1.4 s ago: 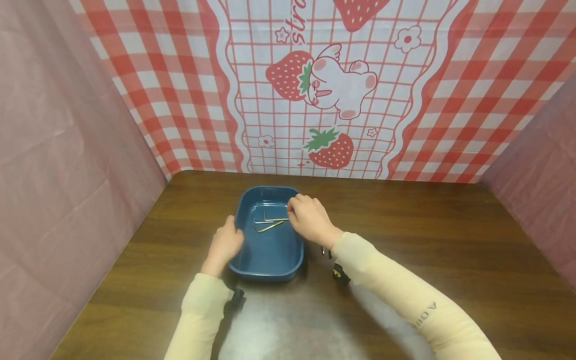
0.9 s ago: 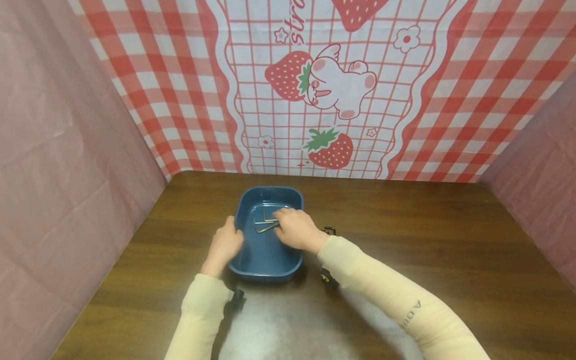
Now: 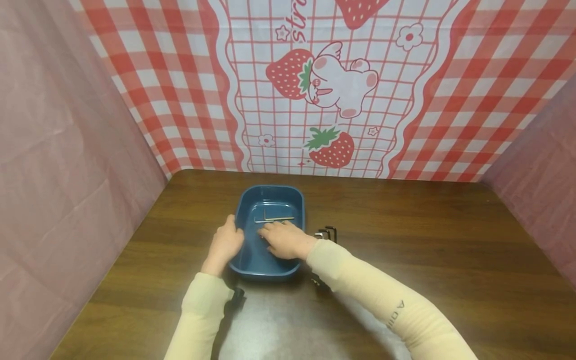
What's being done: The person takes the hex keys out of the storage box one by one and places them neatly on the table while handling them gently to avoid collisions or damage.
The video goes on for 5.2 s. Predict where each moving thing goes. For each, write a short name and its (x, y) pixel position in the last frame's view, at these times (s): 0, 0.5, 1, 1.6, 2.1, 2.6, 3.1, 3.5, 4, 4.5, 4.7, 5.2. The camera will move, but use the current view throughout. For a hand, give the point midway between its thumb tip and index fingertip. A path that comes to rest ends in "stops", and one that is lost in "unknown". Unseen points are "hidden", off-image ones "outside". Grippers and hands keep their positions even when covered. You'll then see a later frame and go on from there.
gold hex key: (268, 238) (267, 245) (267, 247) hidden hidden hidden (263, 231) (272, 225) (287, 226) (306, 214) (315, 217) (338, 231)
right hand: (268, 239) (274, 242) (276, 245) (273, 238) (271, 233) (271, 232) (273, 230) (281, 224) (294, 215) (313, 203) (321, 200) (335, 210)

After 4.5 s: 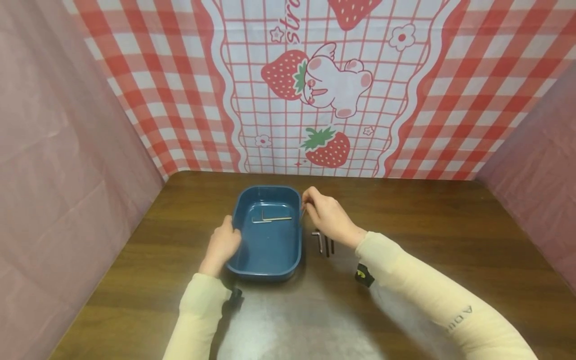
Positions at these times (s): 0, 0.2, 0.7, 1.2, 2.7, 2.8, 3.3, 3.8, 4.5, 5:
gold hex key: (302, 213) (311, 216) (332, 230) (343, 240) (336, 238) stops
right hand: (310, 202) (318, 200) (331, 209) (341, 221) (342, 223) (342, 222) (341, 218) (329, 211) (295, 201) (279, 216)

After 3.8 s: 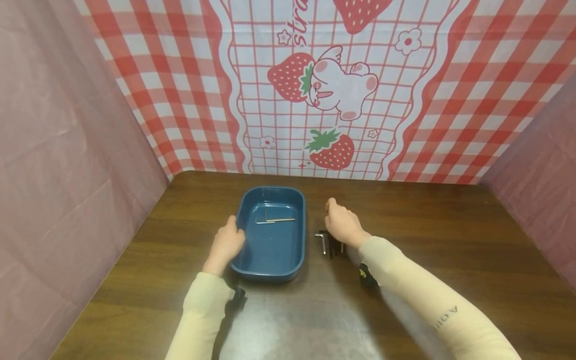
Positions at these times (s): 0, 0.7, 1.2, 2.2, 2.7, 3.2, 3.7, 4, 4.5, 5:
right hand: (332, 213) (299, 203) (283, 217) (269, 225) (267, 229) (270, 237) (273, 238) (272, 237) (270, 233) (274, 231)

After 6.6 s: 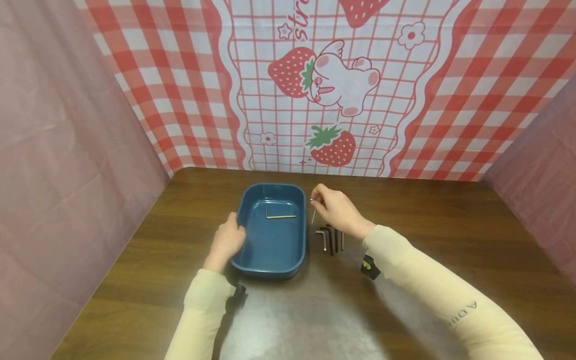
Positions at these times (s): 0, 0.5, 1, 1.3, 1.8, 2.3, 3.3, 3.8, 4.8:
small silver hex key: (314, 214) (337, 224) (352, 232) (354, 234) (351, 236) (351, 238) (350, 239) (350, 237) (349, 234)
right hand: (317, 201) (335, 209) (352, 219) (355, 222) (353, 225) (352, 225) (353, 226) (353, 223) (324, 209)

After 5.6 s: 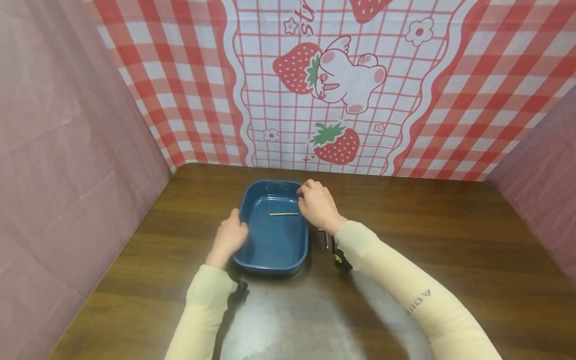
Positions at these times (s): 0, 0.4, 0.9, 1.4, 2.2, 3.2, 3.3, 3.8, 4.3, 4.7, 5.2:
long pale gold hex key: (282, 213) (282, 213) (282, 213) (282, 213) hidden hidden hidden (277, 210) (291, 197) (303, 190) (333, 190)
right hand: (305, 196) (292, 207) (286, 215) (283, 217) (280, 226) (283, 222) (283, 221) (290, 211) (303, 200) (315, 193) (340, 182)

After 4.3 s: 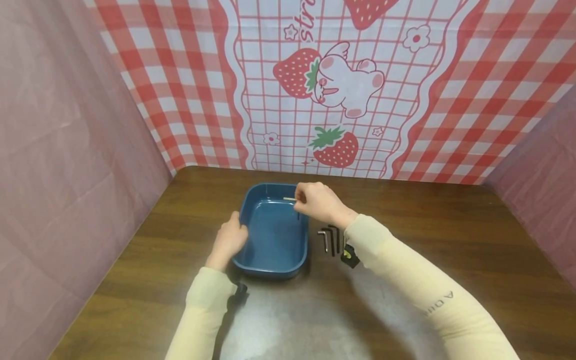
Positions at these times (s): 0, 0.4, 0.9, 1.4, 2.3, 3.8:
long pale gold hex key: (291, 199) (303, 192) (333, 193) (357, 210) (366, 234) (363, 239)
right hand: (303, 203) (314, 195) (339, 185) (360, 197) (371, 222) (368, 224)

